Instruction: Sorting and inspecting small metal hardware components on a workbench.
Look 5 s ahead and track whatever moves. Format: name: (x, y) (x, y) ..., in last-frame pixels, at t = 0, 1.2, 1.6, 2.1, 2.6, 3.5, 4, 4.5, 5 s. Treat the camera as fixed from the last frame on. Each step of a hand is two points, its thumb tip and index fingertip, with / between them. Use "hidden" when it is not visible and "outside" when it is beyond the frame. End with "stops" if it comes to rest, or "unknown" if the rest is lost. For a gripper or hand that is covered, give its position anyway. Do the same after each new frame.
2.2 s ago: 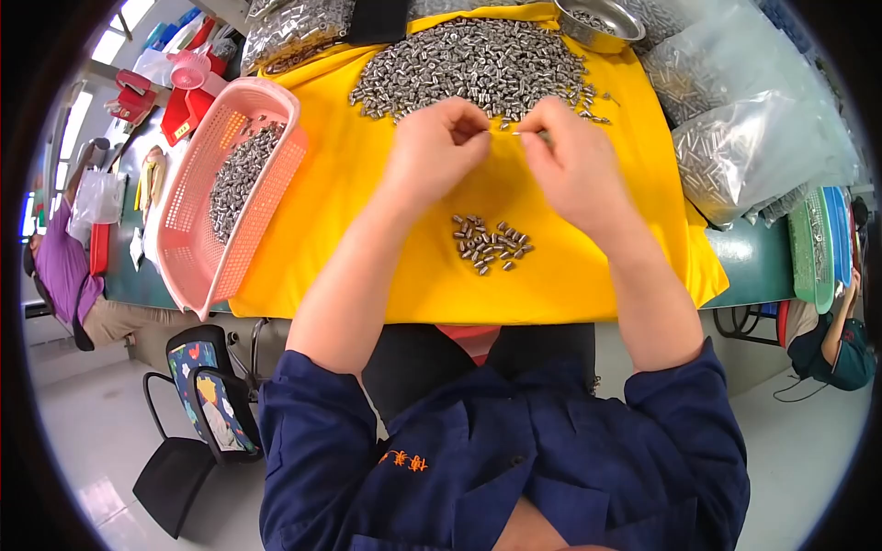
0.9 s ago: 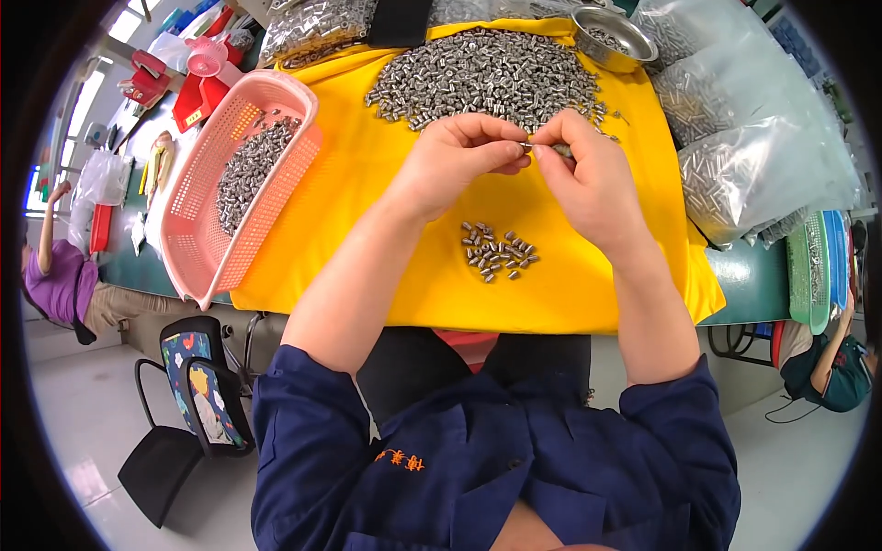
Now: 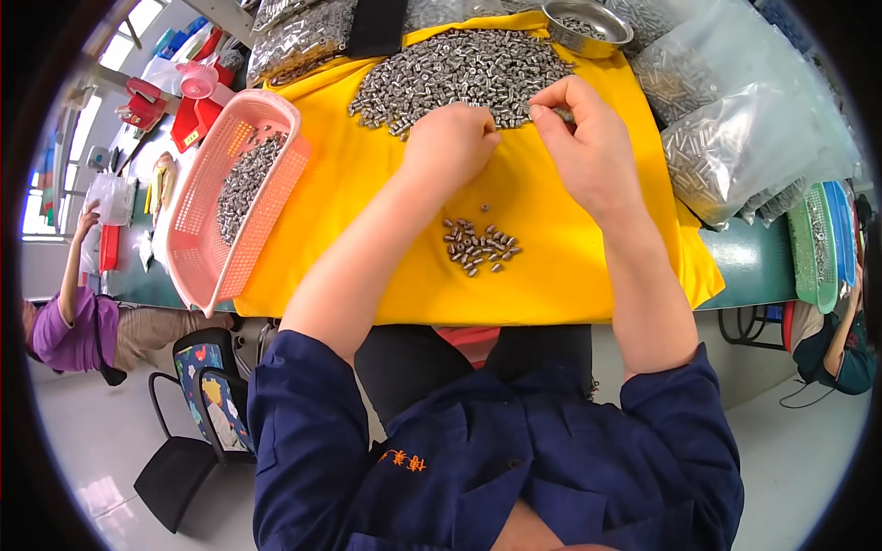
thin metal pin gauge: (551, 109) (512, 145) (530, 131) (527, 137) (521, 137) (541, 118) (533, 124) (526, 137) (517, 136)
left hand: (490, 138)/(484, 129) (495, 150)/(499, 138) (483, 143)/(489, 129) (481, 136)/(486, 128) (487, 136)/(489, 130) (478, 134)/(471, 129) (497, 140)/(496, 132) stops
right hand: (539, 112)/(540, 107) (510, 145)/(518, 142) (523, 134)/(527, 128) (514, 139)/(517, 134) (514, 137)/(515, 136) (529, 119)/(529, 115) (524, 127)/(523, 124) (515, 137)/(516, 135) (509, 138)/(515, 135)

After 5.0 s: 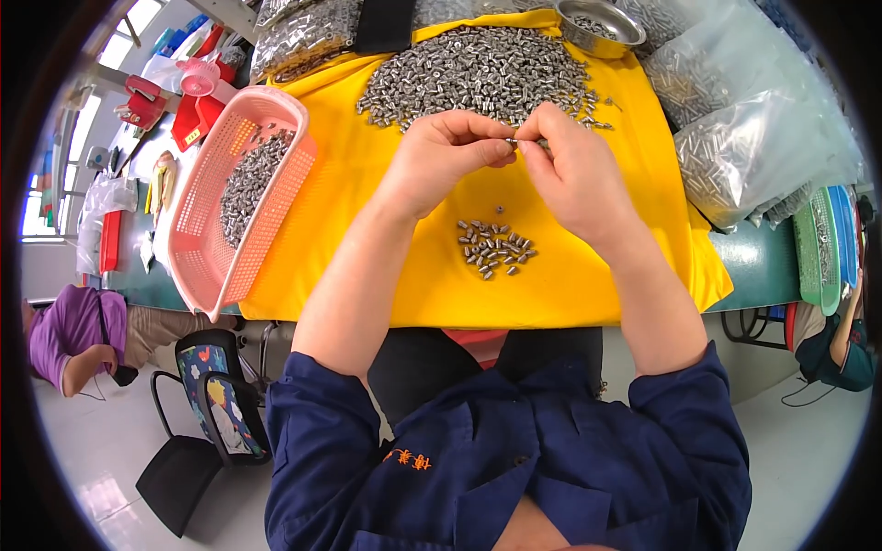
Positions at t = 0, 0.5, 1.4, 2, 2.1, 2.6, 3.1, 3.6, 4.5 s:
thin metal pin gauge: (533, 142) (545, 148) (543, 140) (557, 130) (553, 129) (555, 130) (547, 130) (546, 140) (580, 112)
left hand: (502, 145)/(506, 134) (519, 155)/(517, 145) (515, 149)/(518, 144) (498, 139)/(509, 124) (508, 149)/(512, 138) (507, 152)/(509, 140) (493, 132)/(498, 124) (499, 142)/(506, 129) (503, 230)/(511, 219)
right hand: (526, 144)/(531, 140) (536, 148)/(538, 145) (536, 145)/(537, 142) (549, 129)/(549, 128) (545, 131)/(547, 128) (546, 129)/(546, 128) (533, 135)/(533, 130) (534, 144)/(536, 141) (560, 111)/(562, 108)

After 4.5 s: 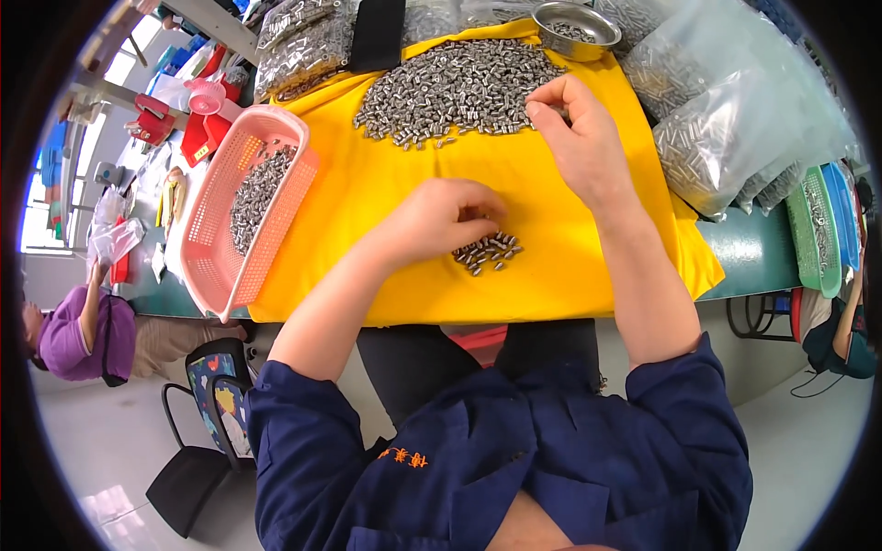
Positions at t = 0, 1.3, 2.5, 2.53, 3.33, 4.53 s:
thin metal pin gauge: (551, 107) (535, 125) (535, 121) (532, 123) (521, 132) (544, 112)
left hand: (489, 226)/(497, 215) (486, 138)/(488, 130) (480, 139)/(485, 127) (482, 141)/(487, 127) (482, 134)/(487, 126) (479, 136)/(475, 131)
right hand: (533, 108)/(535, 106) (522, 124)/(522, 119) (520, 124)/(523, 120) (519, 125)/(521, 120) (510, 136)/(511, 133) (531, 115)/(534, 109)

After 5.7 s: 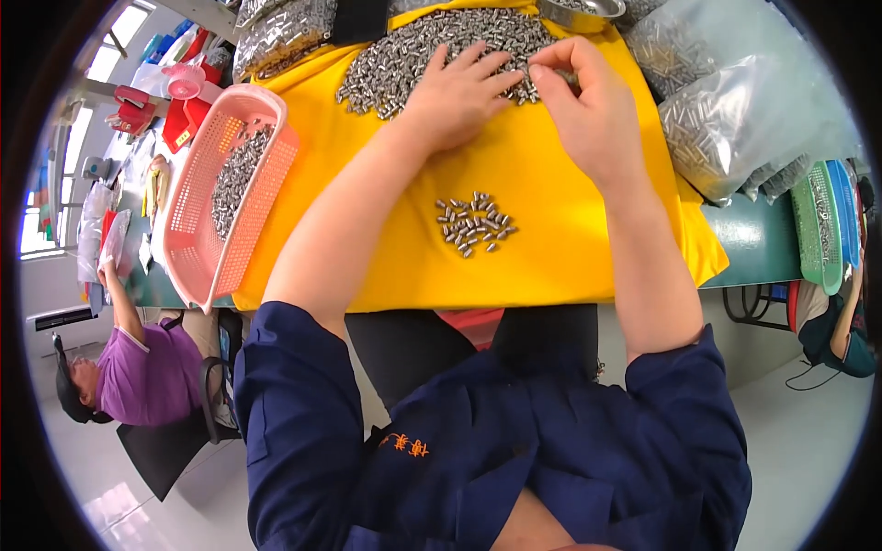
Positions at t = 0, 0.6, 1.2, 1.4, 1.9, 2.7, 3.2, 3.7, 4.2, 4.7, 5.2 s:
thin metal pin gauge: (555, 70) (552, 73) (502, 109) (489, 108) (507, 90) (577, 91) (574, 94) (570, 102) (515, 68) (508, 116) (506, 117)
small steel sleeve: hidden hidden (462, 119) (441, 122) (442, 120) (482, 102) (477, 99) (466, 109) (479, 118) (470, 127) (471, 128)
left hand: (505, 102)/(518, 72) (420, 117)/(420, 105) (458, 126)/(449, 121) (446, 126)/(437, 125) (447, 121)/(441, 119) (477, 101)/(485, 93) (463, 95)/(470, 86) (457, 106)/(461, 97) (470, 123)/(476, 114) (463, 130)/(467, 120) (464, 132)/(469, 119)
right hand: (538, 70)/(541, 65) (533, 72)/(532, 70) (492, 109)/(493, 104) (479, 112)/(480, 107) (496, 91)/(497, 88) (567, 87)/(571, 83) (568, 88)/(571, 84) (561, 97)/(565, 94) (510, 73)/(508, 71) (492, 119)/(495, 116) (492, 118)/(494, 117)

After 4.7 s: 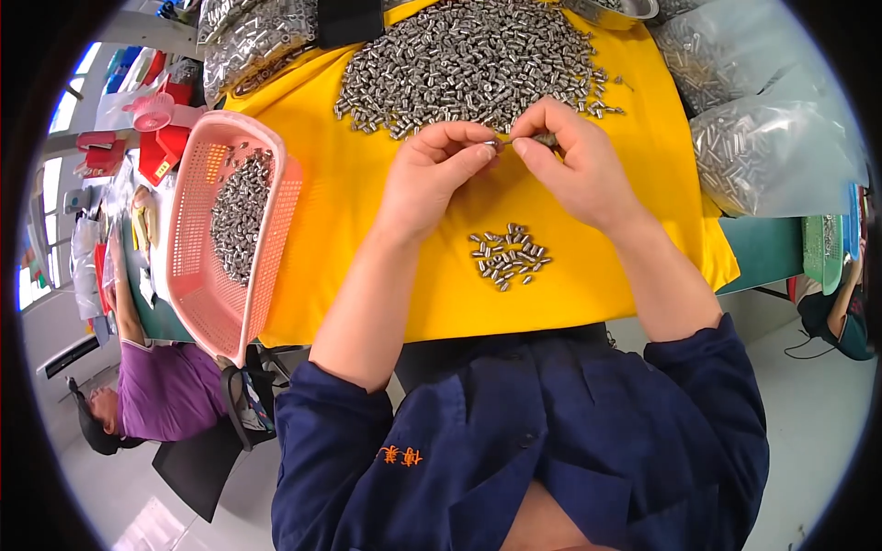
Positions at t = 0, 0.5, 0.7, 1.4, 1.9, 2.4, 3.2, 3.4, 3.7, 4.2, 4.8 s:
thin metal pin gauge: (537, 139) (536, 141) (534, 144) (528, 148) (526, 151) (527, 150) (528, 153) (525, 155) (523, 153) (531, 157) (528, 159)
small steel sleeve: (492, 145) (493, 147) (498, 149) (502, 150) (500, 151) (503, 150) (502, 155) (502, 157) (502, 153) (503, 156) (502, 161)
left hand: (485, 149)/(488, 135) (487, 152)/(491, 136) (489, 153)/(492, 137) (492, 153)/(492, 140) (491, 154)/(491, 140) (486, 149)/(486, 136) (494, 162)/(493, 149) (494, 162)/(492, 151) (496, 162)/(494, 144) (496, 163)/(495, 152) (499, 168)/(498, 153)
right hand: (521, 143)/(523, 137) (521, 143)/(522, 140) (521, 148)/(524, 144) (524, 152)/(522, 147) (520, 152)/(522, 148) (523, 148)/(527, 146) (521, 159)/(525, 155) (516, 157)/(521, 151) (518, 155)/(519, 149) (522, 158)/(526, 152) (524, 164)/(530, 156)

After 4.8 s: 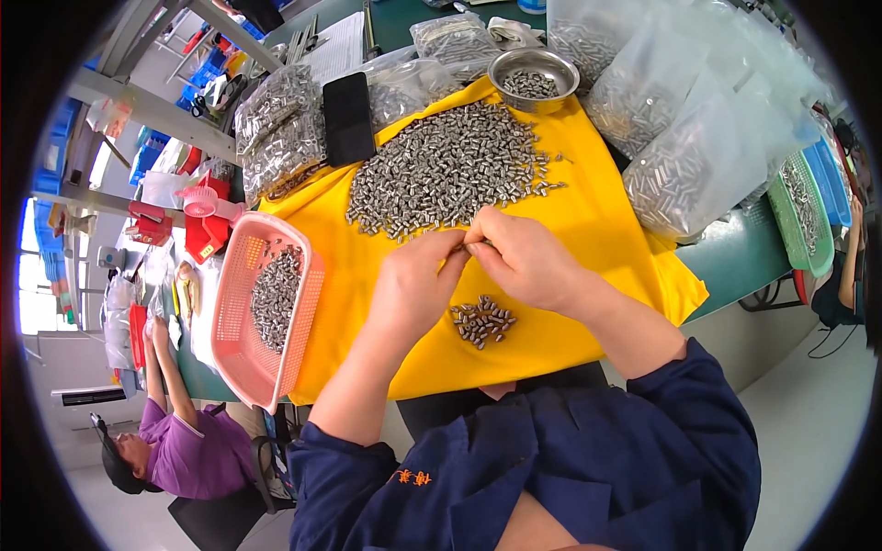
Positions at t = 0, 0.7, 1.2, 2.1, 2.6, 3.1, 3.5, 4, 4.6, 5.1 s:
thin metal pin gauge: (478, 242) (454, 251) (450, 277) (509, 192) (494, 222) (488, 234) (481, 240) (492, 229) (483, 239) (511, 204)
small steel sleeve: hidden hidden hidden hidden (451, 232) (466, 239) (470, 241) (458, 236) (469, 242) hidden
left hand: (461, 253)/(460, 241) (442, 201)/(449, 189) (399, 63)/(399, 60) (426, 228)/(423, 221) (447, 239)/(446, 231) (462, 248)/(462, 232) (460, 244)/(464, 237) (448, 238)/(454, 224) (461, 244)/(463, 232) (475, 300)/(481, 284)
right hand: (475, 246)/(480, 240) (465, 251)/(467, 246) (457, 280)/(460, 273) (499, 192)/(495, 187) (483, 222)/(480, 218) (479, 238)/(481, 234) (481, 240)/(484, 237) (480, 233)/(482, 230) (480, 240)/(482, 236) (501, 208)/(502, 203)

